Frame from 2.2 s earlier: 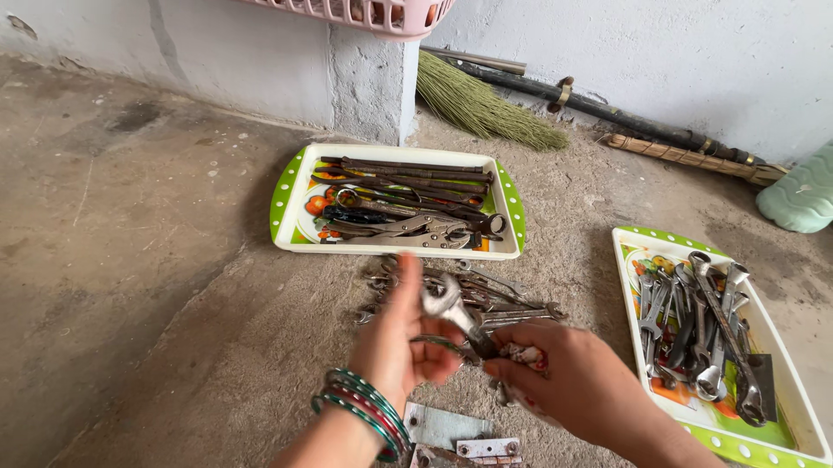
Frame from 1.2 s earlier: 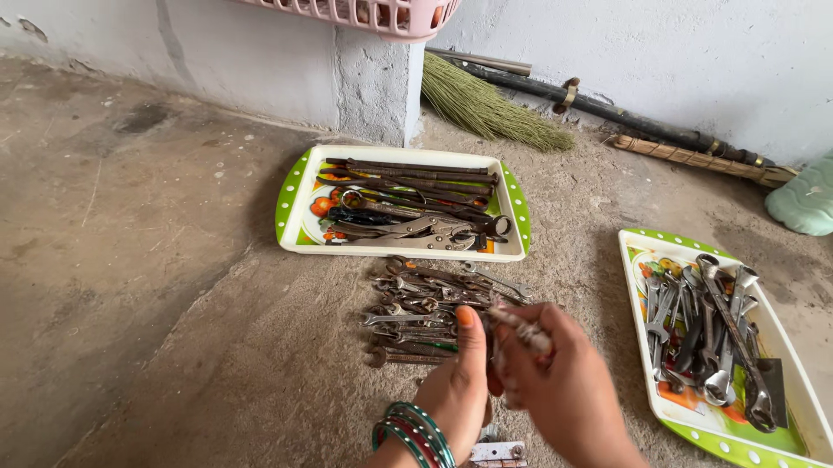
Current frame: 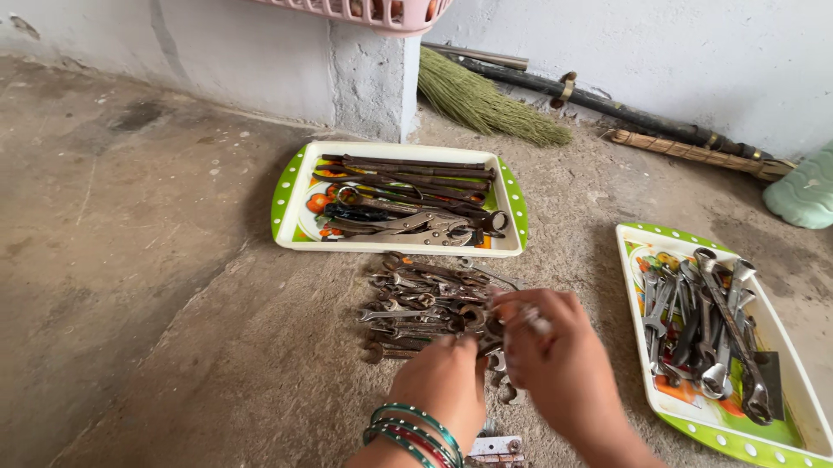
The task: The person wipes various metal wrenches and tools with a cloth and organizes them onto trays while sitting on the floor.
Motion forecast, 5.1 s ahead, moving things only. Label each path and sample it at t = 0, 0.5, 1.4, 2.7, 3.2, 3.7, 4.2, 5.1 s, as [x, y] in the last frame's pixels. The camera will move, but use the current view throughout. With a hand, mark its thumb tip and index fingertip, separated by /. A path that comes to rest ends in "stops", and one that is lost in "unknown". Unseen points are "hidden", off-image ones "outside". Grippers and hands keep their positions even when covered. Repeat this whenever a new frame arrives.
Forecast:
white patterned cloth: [528, 320] [481, 330] [441, 384] [448, 361] [448, 361] [448, 361] [463, 358] [529, 314]
large dark open-end wrench: [482, 343] [452, 347] [364, 308] [701, 346] hidden hidden hidden hidden
steel double open-end wrench: hidden hidden [516, 323] [516, 323] [516, 323] [516, 323] [516, 323] [506, 296]
left hand: [472, 369]/[466, 364] [449, 319]/[469, 304] [343, 274]/[356, 269] [653, 335]/[640, 293] [656, 312]/[637, 280] [424, 277]/[414, 257] [437, 313]/[413, 294] [472, 332]/[458, 307]
right hand: [504, 315]/[500, 307] [455, 350]/[468, 327] [447, 421]/[409, 359] [701, 338]/[686, 339] [697, 317]/[684, 297] [535, 258]/[524, 244] [449, 367]/[459, 346] [504, 278]/[514, 282]

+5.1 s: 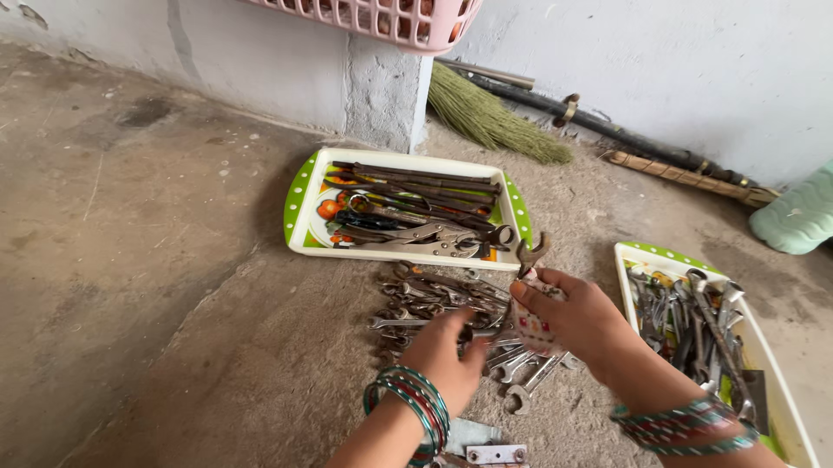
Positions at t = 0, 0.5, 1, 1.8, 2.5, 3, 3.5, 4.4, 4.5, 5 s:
white patterned cloth: [536, 319] [613, 346] [542, 331] [514, 346] [593, 311] [531, 331] [535, 333] [587, 313] [587, 310] [540, 321]
steel double open-end wrench: [510, 302] [507, 337] [493, 357] [478, 353] [506, 345] [486, 353] [484, 358] [474, 339] [476, 345] [486, 347]
left hand: [484, 334]/[469, 310] [504, 352]/[517, 371] [476, 303]/[478, 393] [464, 297]/[463, 388] [513, 356]/[493, 363] [505, 359]/[488, 365] [498, 370]/[485, 355] [492, 333]/[484, 356] [483, 327]/[483, 362] [502, 343]/[500, 341]
right hand: [516, 284]/[522, 288] [603, 316]/[617, 313] [528, 341]/[525, 300] [499, 348]/[505, 315] [603, 294]/[596, 291] [518, 336]/[517, 303] [517, 338]/[513, 306] [587, 299]/[583, 285] [582, 295]/[588, 279] [528, 329]/[536, 298]

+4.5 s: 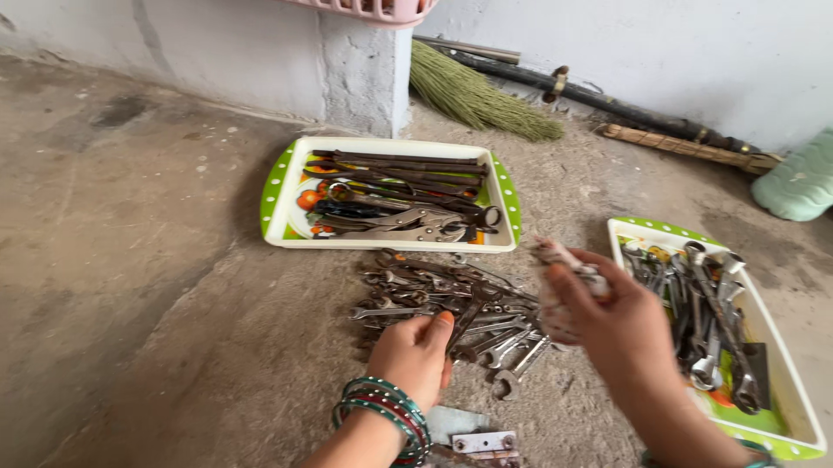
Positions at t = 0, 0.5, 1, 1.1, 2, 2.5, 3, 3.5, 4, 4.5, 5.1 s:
white patterned cloth: [565, 289] [513, 304] [478, 328] [469, 331] [442, 374] [526, 333] [471, 331] [451, 335] [488, 313] [572, 273] [552, 276]
steel double open-end wrench: [456, 333] [464, 335] [461, 331] [458, 327] [458, 330] [475, 330] [448, 348] [439, 336] [447, 349] [477, 319] [472, 322]
left hand: [453, 314]/[457, 351] [469, 330]/[471, 327] [408, 283]/[436, 375] [394, 276]/[438, 359] [350, 265]/[462, 303] [486, 360]/[480, 341] [429, 280]/[451, 362] [385, 275]/[448, 342] [409, 276]/[472, 347] [475, 304]/[482, 347] [472, 334]/[457, 322]
right hand: [556, 273]/[565, 256] [500, 313]/[508, 280] [459, 337]/[467, 297] [454, 344]/[458, 301] [434, 400]/[429, 340] [519, 315]/[498, 272] [458, 342]/[478, 285] [446, 353]/[459, 289] [473, 321]/[500, 282] [564, 264]/[577, 250] [539, 273]/[560, 246]

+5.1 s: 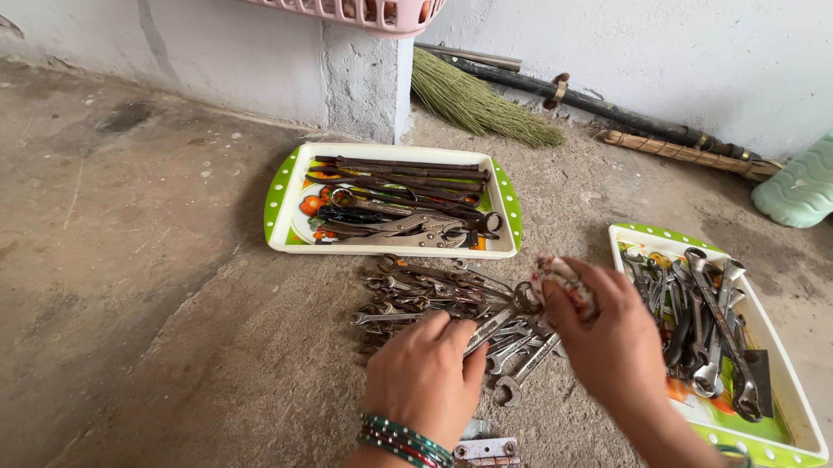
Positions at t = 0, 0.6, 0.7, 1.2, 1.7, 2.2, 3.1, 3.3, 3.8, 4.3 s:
white patterned cloth: [562, 289] [522, 318] [522, 316] [515, 311] [527, 311] [546, 299] [513, 339] [558, 293] [546, 301] [557, 299]
steel double open-end wrench: [482, 334] [479, 336] [477, 335] [477, 339] [480, 343] [467, 333] [463, 308] [467, 319] [490, 344] [501, 341]
left hand: [482, 347]/[466, 334] [470, 352]/[463, 331] [471, 351]/[465, 326] [457, 349]/[461, 334] [478, 362]/[470, 337] [465, 350]/[456, 318] [473, 318]/[465, 308] [464, 329]/[479, 333] [497, 343]/[512, 349] [501, 339]/[503, 380]
right hand: [549, 286]/[570, 259] [513, 323]/[525, 281] [509, 327]/[520, 283] [495, 322]/[506, 277] [513, 308]/[527, 273] [536, 308]/[557, 267] [489, 349]/[489, 325] [533, 302]/[541, 262] [525, 308]/[535, 269] [534, 298]/[548, 271]

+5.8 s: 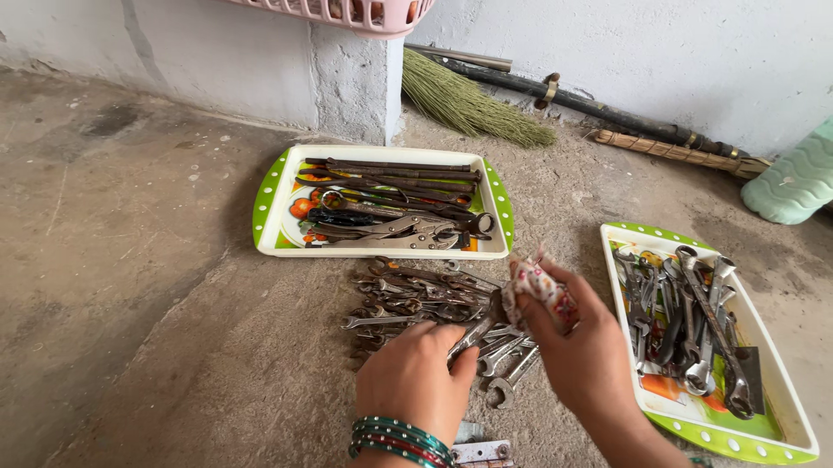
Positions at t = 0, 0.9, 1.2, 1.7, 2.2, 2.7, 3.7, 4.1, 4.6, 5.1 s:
white patterned cloth: [538, 294] [505, 305] [497, 316] [481, 323] [586, 281] [535, 297] [491, 354] [555, 342] [538, 294] [535, 291]
steel double open-end wrench: [466, 341] [461, 340] [456, 344] [449, 346] [465, 338] [466, 344] [447, 364] [535, 305] [453, 302] [471, 328]
left hand: [473, 349]/[459, 330] [467, 351]/[456, 341] [462, 352]/[450, 343] [457, 354]/[446, 343] [463, 347]/[462, 331] [463, 354]/[464, 344] [442, 296]/[465, 361] [501, 335]/[508, 347] [438, 281]/[444, 355] [395, 276]/[471, 340]
right hand: [518, 301]/[538, 265] [487, 317]/[509, 271] [478, 327]/[502, 281] [471, 337]/[494, 288] [570, 271]/[572, 256] [513, 293]/[525, 266] [478, 385]/[468, 313] [531, 325]/[521, 310] [567, 265]/[533, 254] [512, 299]/[532, 261]

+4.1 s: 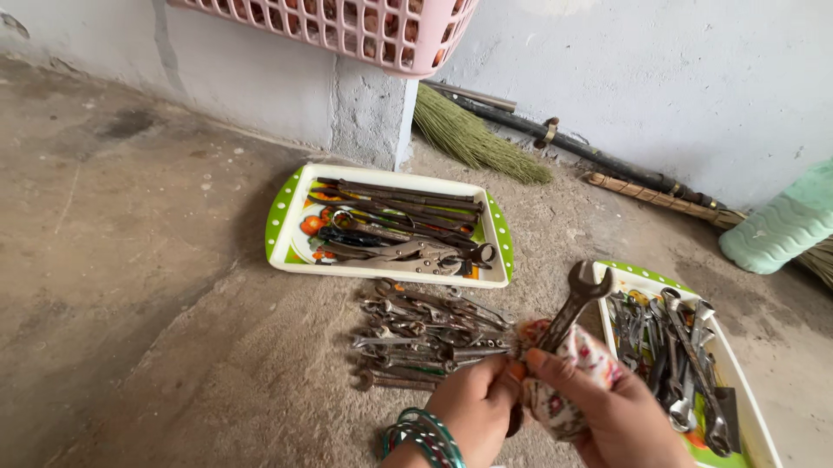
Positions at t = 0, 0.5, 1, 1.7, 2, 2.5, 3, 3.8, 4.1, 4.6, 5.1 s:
white patterned cloth: [568, 377] [552, 330] [550, 328] [569, 340] [528, 332] [525, 330] [582, 323] [528, 340] [539, 336] [573, 347] [557, 333]
steel double open-end wrench: [549, 341] [472, 332] [490, 358] [496, 352] [482, 356] [484, 353] [491, 354] [470, 372] [477, 369] [502, 352] [498, 354]
left hand: [517, 366]/[520, 378] [461, 311]/[460, 382] [426, 304]/[487, 369] [471, 314]/[473, 375] [425, 304]/[470, 362] [426, 305]/[479, 355] [463, 332]/[488, 353] [461, 350]/[469, 364] [470, 347]/[460, 375] [494, 364]/[495, 354] [491, 368]/[497, 346]
right hand: [547, 359]/[535, 344] [583, 306]/[547, 292] [529, 334]/[548, 299] [570, 320]/[576, 304] [514, 341]/[530, 306] [507, 344]/[520, 305] [569, 323]/[580, 295] [507, 352]/[519, 306] [519, 345]/[532, 306] [568, 325]/[549, 320] [547, 329]/[563, 305]

